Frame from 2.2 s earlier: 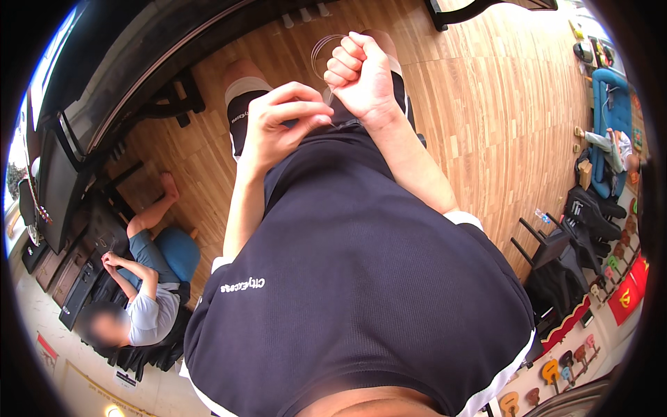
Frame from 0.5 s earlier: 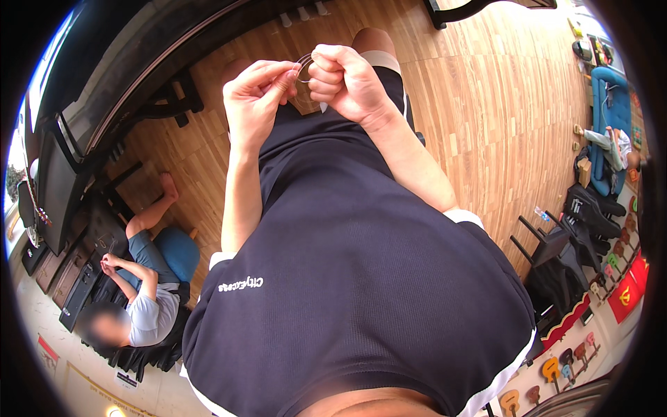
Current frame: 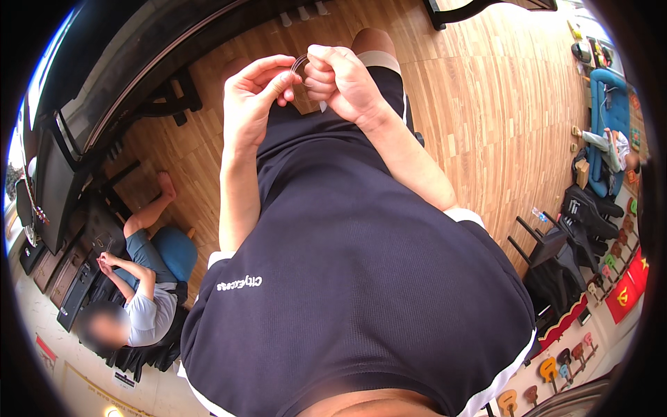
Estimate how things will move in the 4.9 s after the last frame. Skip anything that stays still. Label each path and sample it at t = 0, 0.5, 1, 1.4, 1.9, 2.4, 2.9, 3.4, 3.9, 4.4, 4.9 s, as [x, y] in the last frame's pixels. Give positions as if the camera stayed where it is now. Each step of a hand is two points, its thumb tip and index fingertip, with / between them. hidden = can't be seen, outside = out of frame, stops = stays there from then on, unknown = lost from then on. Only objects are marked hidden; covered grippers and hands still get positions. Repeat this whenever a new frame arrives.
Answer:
thin silver guitar string coil: [307, 71] [308, 72] [288, 85] [275, 91] [279, 86] [282, 84] [283, 86] [279, 86] [279, 87] [282, 94] [284, 88]
left hand: [291, 74]/[291, 58] [300, 86]/[303, 74] [264, 72]/[264, 66] [258, 84]/[264, 81] [274, 91]/[272, 65] [276, 95]/[282, 63] [268, 82]/[267, 79] [261, 77]/[257, 69] [253, 73]/[243, 65] [264, 83]/[268, 77] [262, 86]/[268, 60]
right hand: [313, 49]/[336, 70] [309, 51]/[330, 72] [293, 62]/[309, 81] [279, 69]/[301, 85] [289, 59]/[310, 77] [292, 53]/[310, 73] [284, 60]/[300, 79] [280, 65]/[300, 84] [286, 64]/[305, 81] [283, 75]/[310, 87] [286, 62]/[311, 80]

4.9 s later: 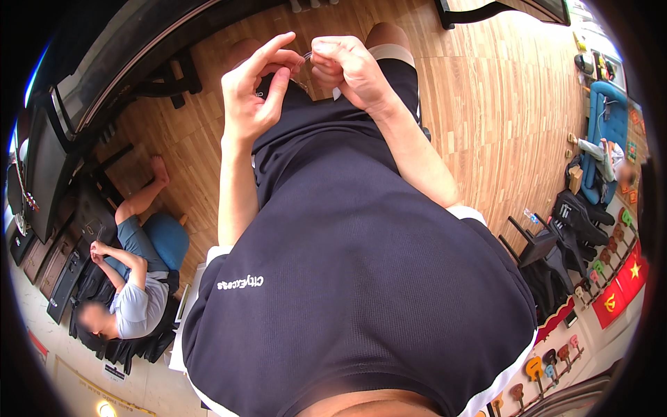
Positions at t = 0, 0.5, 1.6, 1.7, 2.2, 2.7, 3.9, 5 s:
left hand: [285, 66]/[296, 40] [289, 64]/[294, 55] [275, 53]/[279, 55] [282, 54]/[285, 55] [295, 58]/[298, 56] [296, 65]/[299, 54] [291, 57]/[295, 49] [308, 74]/[318, 61]
right hand: [315, 45]/[338, 66] [322, 39]/[343, 61] [325, 38]/[349, 59] [326, 41]/[351, 60] [320, 47]/[348, 63] [313, 48]/[337, 69] [316, 50]/[342, 68] [328, 43]/[344, 65]

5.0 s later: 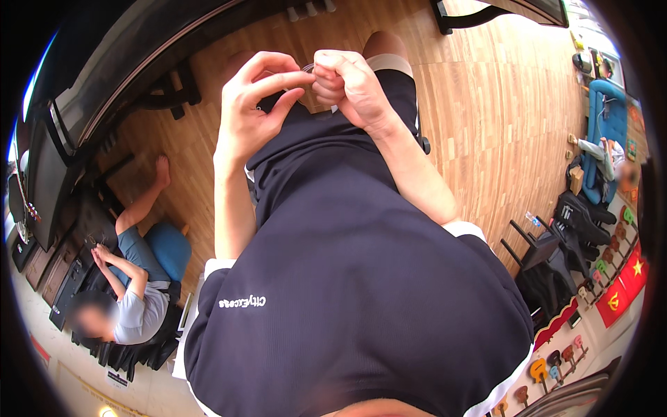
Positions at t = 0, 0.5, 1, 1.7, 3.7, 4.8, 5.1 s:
thin silver guitar string coil: [313, 83] [308, 78] [306, 77] [311, 108] [328, 82] [303, 76] [305, 76]
left hand: [302, 89]/[312, 75] [294, 70]/[294, 63] [288, 71]/[287, 65] [309, 119]/[307, 120] [310, 62]/[299, 67] [302, 64]/[298, 58] [302, 62]/[301, 56]
right hand: [322, 55]/[339, 78] [324, 60]/[323, 66] [311, 64]/[315, 66] [314, 101]/[316, 97] [327, 56]/[319, 56] [318, 67]/[316, 62] [320, 67]/[315, 59]

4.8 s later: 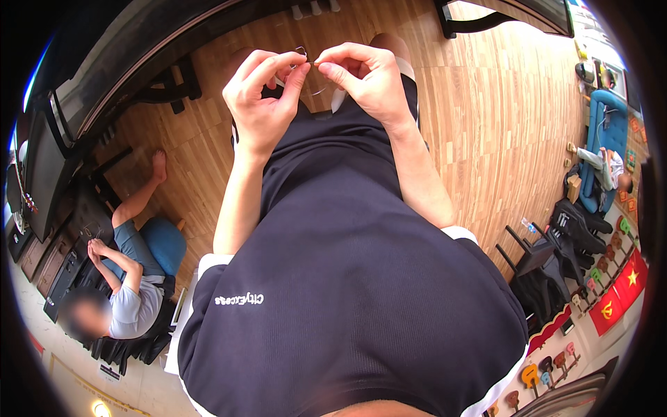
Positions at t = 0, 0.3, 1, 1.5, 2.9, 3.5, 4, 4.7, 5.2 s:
thin silver guitar string coil: [305, 77] [307, 76] [309, 97] [318, 104] [316, 101] [306, 113] [308, 103] [310, 87] [311, 90]
left hand: [304, 64]/[301, 59] [305, 63]/[304, 56] [299, 77]/[317, 69] [307, 94]/[327, 81] [320, 87]/[322, 81] [300, 90]/[312, 92] [297, 92]/[307, 84] [293, 86]/[294, 71] [295, 85]/[298, 74]
right hand: [321, 68]/[319, 63] [323, 68]/[318, 60] [323, 81]/[315, 87] [331, 85]/[323, 91] [332, 88]/[331, 91] [325, 95]/[329, 98] [328, 88]/[325, 91] [331, 81]/[328, 82] [331, 83]/[329, 83]

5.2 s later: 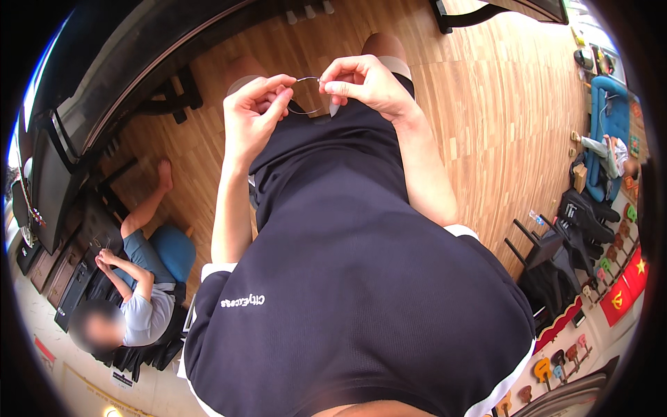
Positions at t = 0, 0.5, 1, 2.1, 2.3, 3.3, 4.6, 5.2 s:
thin silver guitar string coil: [306, 96] [309, 77] [287, 86] hidden hidden hidden hidden hidden
right hand: [325, 87]/[323, 88] [331, 70]/[326, 70] [367, 217]/[308, 240] outside outside outside outside outside

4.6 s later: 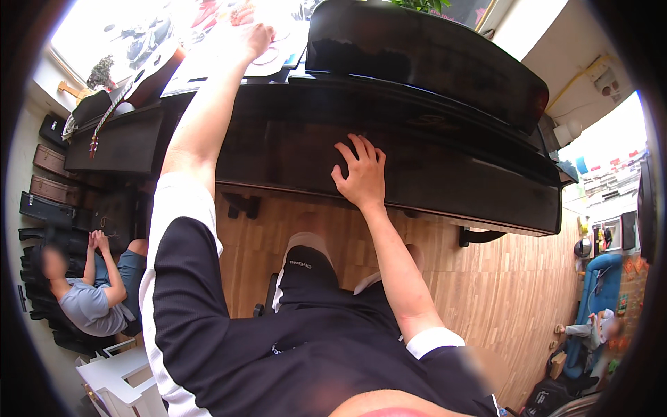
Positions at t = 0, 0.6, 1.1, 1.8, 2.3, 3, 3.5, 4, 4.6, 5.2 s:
bronze guitar string coil: [265, 50] [334, 88] [397, 150] [393, 145] [395, 149] [391, 147] [401, 147] [398, 172] [386, 219] [383, 243]
left hand: [264, 43]/[269, 43] [313, 84]/[320, 85] [385, 148]/[388, 143] [380, 148]/[381, 148] [381, 153]/[383, 152] [377, 150]/[381, 149] [380, 153]/[384, 151] [385, 165]/[389, 163] [406, 223]/[411, 220] [398, 238]/[406, 226]
right hand: [341, 166]/[341, 147] [354, 153]/[353, 143] [413, 149]/[408, 147] [402, 159]/[401, 160] [407, 157]/[405, 161] [403, 161]/[403, 164] [410, 157]/[403, 158] [420, 174]/[409, 172] [455, 216]/[441, 225] [456, 234]/[446, 243]

